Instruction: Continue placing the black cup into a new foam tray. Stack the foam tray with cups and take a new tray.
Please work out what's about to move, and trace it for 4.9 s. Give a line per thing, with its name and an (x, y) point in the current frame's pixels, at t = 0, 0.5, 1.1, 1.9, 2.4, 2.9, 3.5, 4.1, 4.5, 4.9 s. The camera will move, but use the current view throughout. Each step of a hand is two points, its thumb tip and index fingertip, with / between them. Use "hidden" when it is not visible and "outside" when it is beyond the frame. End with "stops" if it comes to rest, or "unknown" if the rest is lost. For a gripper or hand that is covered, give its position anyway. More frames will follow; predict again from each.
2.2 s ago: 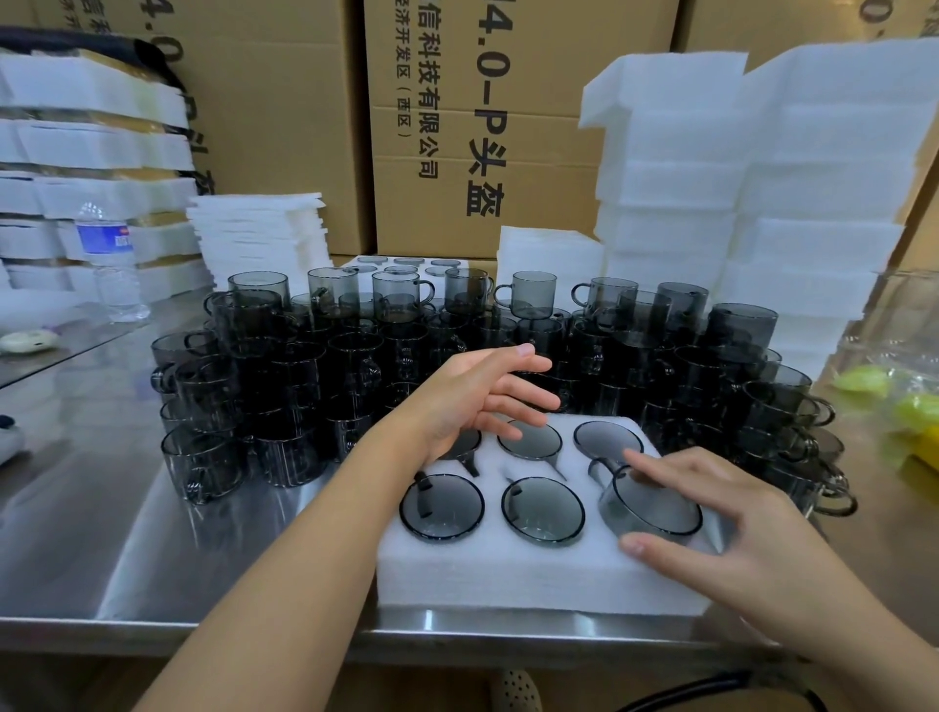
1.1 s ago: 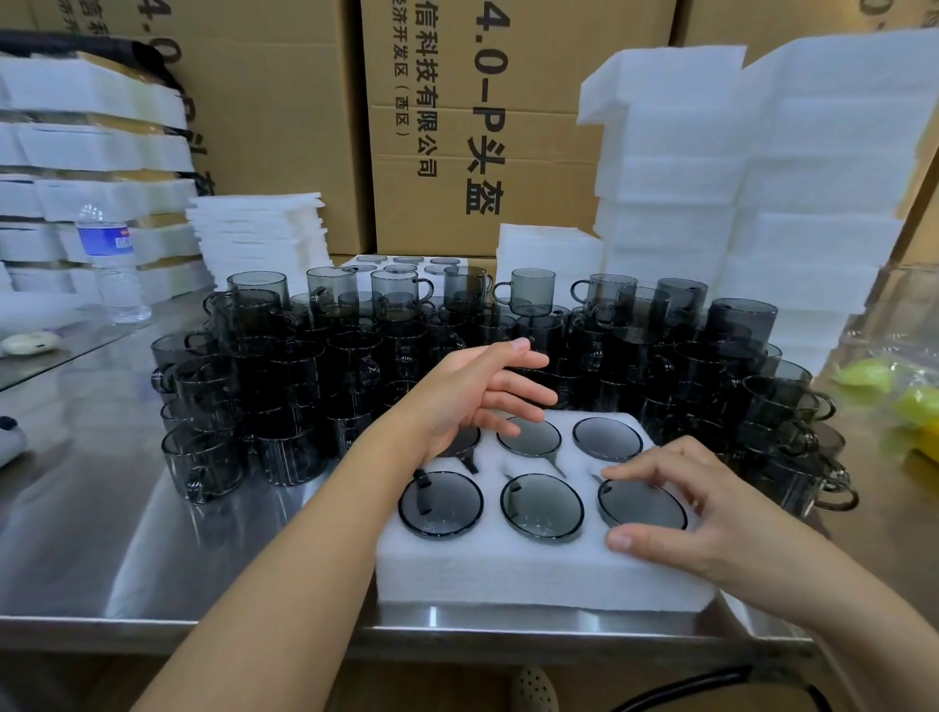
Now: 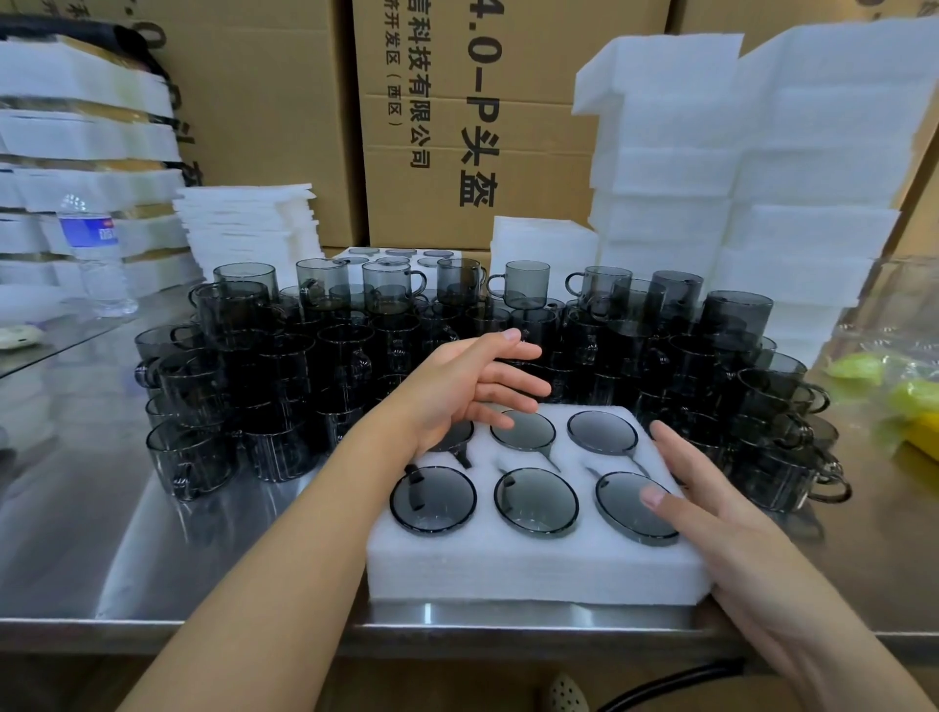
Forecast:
white foam tray filled with cups: (534, 520) (534, 520) (534, 520) (534, 520) (534, 520) (497, 293) (387, 183) (392, 235) stops
smoky black glass cup: (638, 506) (635, 508) (635, 508) (635, 508) (635, 508) (623, 264) (431, 173) (433, 218) stops
white six-slot foam tray: (544, 239) (544, 239) (544, 239) (544, 239) (544, 239) (544, 239) (544, 239) (544, 239) (513, 212) (503, 107)
left hand: (514, 329)/(541, 351) (516, 333)/(541, 352) (515, 332)/(539, 352) (516, 332)/(541, 352) (407, 397)/(405, 369) (378, 385)/(360, 267) (330, 183)/(325, 173) (318, 223)/(314, 213) (356, 177)/(364, 172) outside
right hand: (641, 501)/(636, 420) (645, 503)/(631, 424) (601, 398)/(591, 399) (551, 411)/(545, 389) (614, 421)/(616, 402) (579, 429)/(595, 320) (423, 207)/(453, 198) (488, 190)/(526, 211) (501, 188)/(536, 201) (587, 100)/(595, 114)

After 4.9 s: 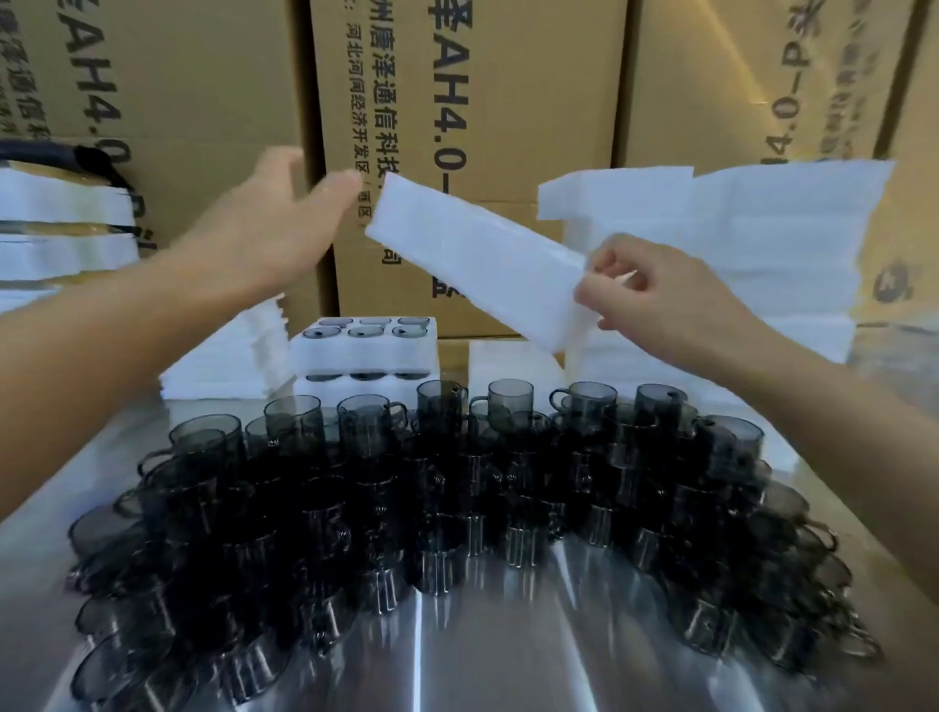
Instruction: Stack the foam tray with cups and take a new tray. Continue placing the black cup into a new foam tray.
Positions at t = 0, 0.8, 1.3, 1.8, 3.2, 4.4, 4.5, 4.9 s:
white six-slot foam tray: (481, 261) outside outside (542, 705) (542, 658) stops
smoky black glass cup: hidden hidden hidden hidden (501, 494) (481, 535) (484, 539) (507, 544)
left hand: (354, 157)/(310, 144) outside (428, 627)/(403, 677) (477, 620)/(500, 672) (469, 549)/(476, 565) (461, 520)/(479, 478) (463, 522)/(482, 478) (479, 557)/(494, 503)
right hand: (572, 279)/(579, 286) outside (669, 601)/(640, 611) (456, 546)/(439, 559) (528, 481)/(519, 500) (468, 593)/(480, 507) (471, 597)/(491, 483) (477, 595)/(498, 507)

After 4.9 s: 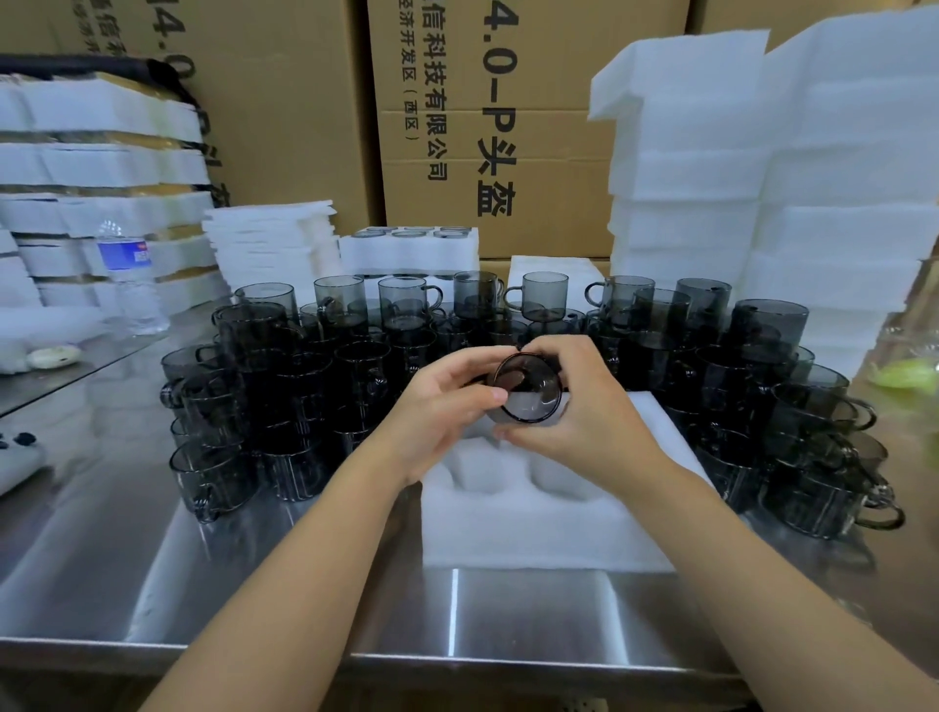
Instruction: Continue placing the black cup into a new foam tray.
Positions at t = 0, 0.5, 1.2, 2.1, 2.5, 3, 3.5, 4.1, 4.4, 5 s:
smoky black glass cup: (525, 388) (496, 378) (481, 396) (480, 403) (480, 408) (478, 409) (481, 413) (480, 420) hidden hidden
left hand: (498, 396)/(515, 354) (481, 353)/(493, 344) (492, 385)/(482, 344) (478, 392)/(494, 358) (485, 398)/(495, 350) (480, 392)/(493, 364) (475, 402)/(485, 347) (482, 417)/(487, 379) (496, 386)/(492, 395) (525, 397)/(537, 379)
right hand: (495, 430)/(518, 354) (488, 421)/(524, 372) (509, 404)/(504, 424) (505, 415)/(496, 419) (511, 408)/(494, 391) (491, 435)/(485, 396) (511, 405)/(492, 387) (509, 418)/(492, 427) (508, 425)/(501, 449) (529, 264)/(533, 229)

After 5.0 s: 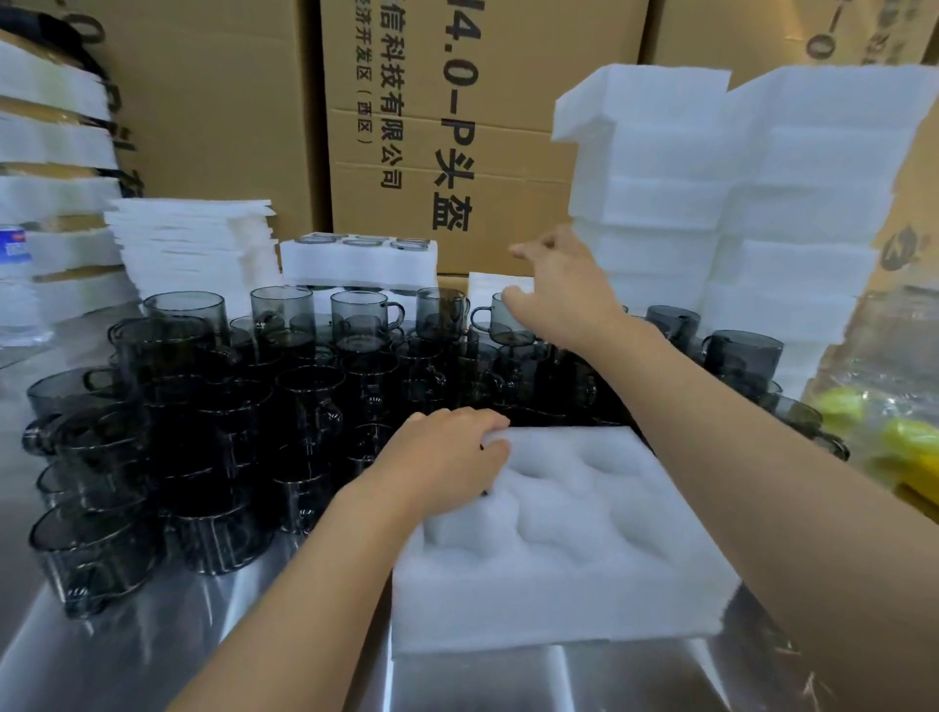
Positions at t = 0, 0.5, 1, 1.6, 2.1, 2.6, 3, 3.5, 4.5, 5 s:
smoky black glass cup: (509, 319) (507, 289) (531, 357) (542, 389) (560, 396) (555, 400) (558, 428) (542, 435) (542, 456) (546, 457)
left hand: (502, 431)/(511, 409) (498, 431)/(508, 410) (511, 437)/(501, 368) (510, 419)/(495, 436) (524, 427)/(528, 443) (518, 439)/(525, 412) (488, 428)/(516, 438) (488, 417)/(509, 406) (513, 448)/(531, 431) (512, 446)/(530, 436)
right hand: (506, 283)/(508, 246) (509, 285)/(512, 278) (552, 390)/(561, 393) (548, 424)/(547, 388) (533, 433)/(550, 348) (559, 429)/(537, 348) (537, 437)/(532, 366) (528, 445)/(515, 389) (532, 452)/(517, 415) (601, 374)/(595, 347)

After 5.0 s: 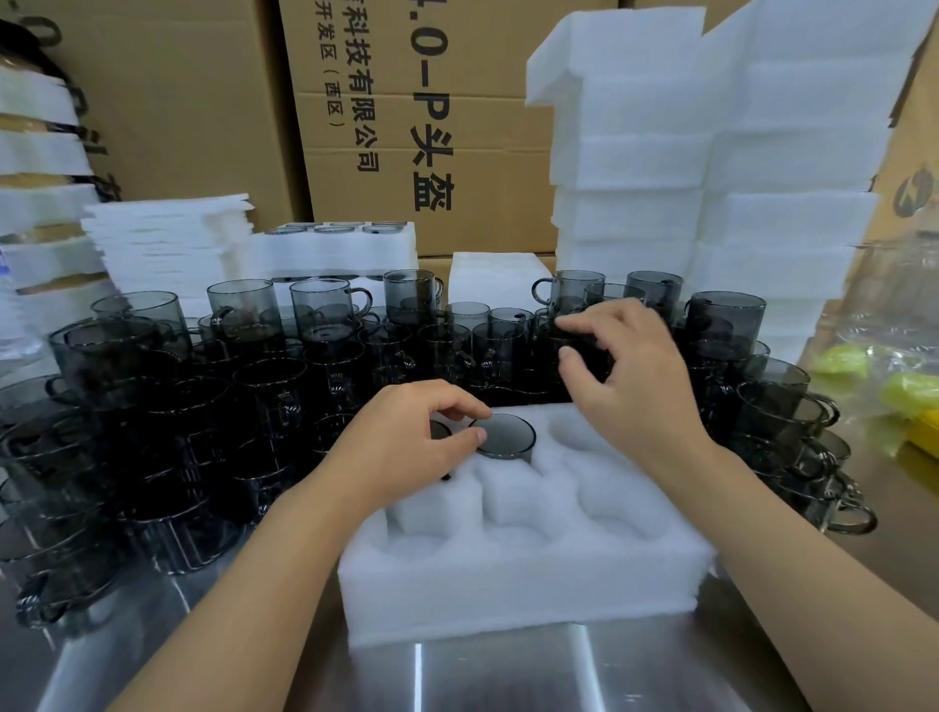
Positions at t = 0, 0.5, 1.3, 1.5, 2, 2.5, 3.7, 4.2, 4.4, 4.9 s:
smoky black glass cup: (622, 299) (622, 301) (491, 375) (487, 384) (497, 375) (495, 378) (556, 366) (580, 410) stops
left hand: (480, 429)/(496, 416) (478, 429)/(496, 421) (496, 431)/(473, 321) (497, 441)/(491, 349) (507, 440)/(500, 329) (504, 451)/(475, 345) (477, 420)/(497, 361) (473, 418)/(497, 382) stops
right hand: (569, 348)/(563, 319) (607, 332)/(605, 299) (515, 403)/(512, 388) (511, 409)/(516, 397) (514, 413)/(515, 364) (501, 419)/(506, 330) (549, 375)/(536, 313) (568, 425)/(549, 385) (547, 417)/(540, 373) (549, 409)/(532, 371)

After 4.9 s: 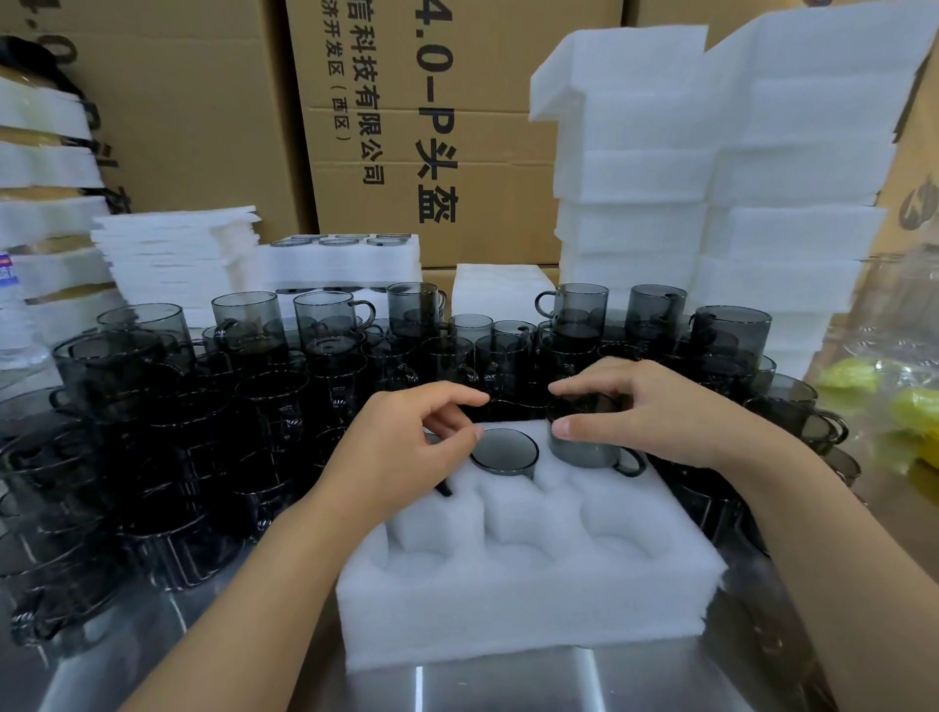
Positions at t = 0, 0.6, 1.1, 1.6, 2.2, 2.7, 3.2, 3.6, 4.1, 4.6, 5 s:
smoky black glass cup: hidden hidden hidden hidden hidden hidden (851, 442) (851, 442) (851, 442) (851, 442) (830, 431)
left hand: (475, 429)/(497, 402) (474, 428)/(498, 404) (474, 427)/(498, 409) (470, 424)/(494, 410) (471, 424)/(495, 417) (475, 425)/(499, 421) (472, 424)/(499, 427) stops
right hand: (552, 426)/(535, 386) (557, 450)/(557, 416) (567, 463)/(549, 422) (553, 463)/(552, 422) (559, 434)/(553, 393) (563, 461)/(558, 407) (673, 320)/(695, 272) (648, 330)/(663, 290) (609, 334)/(607, 305) (745, 487)/(757, 378) (776, 464)/(775, 384)

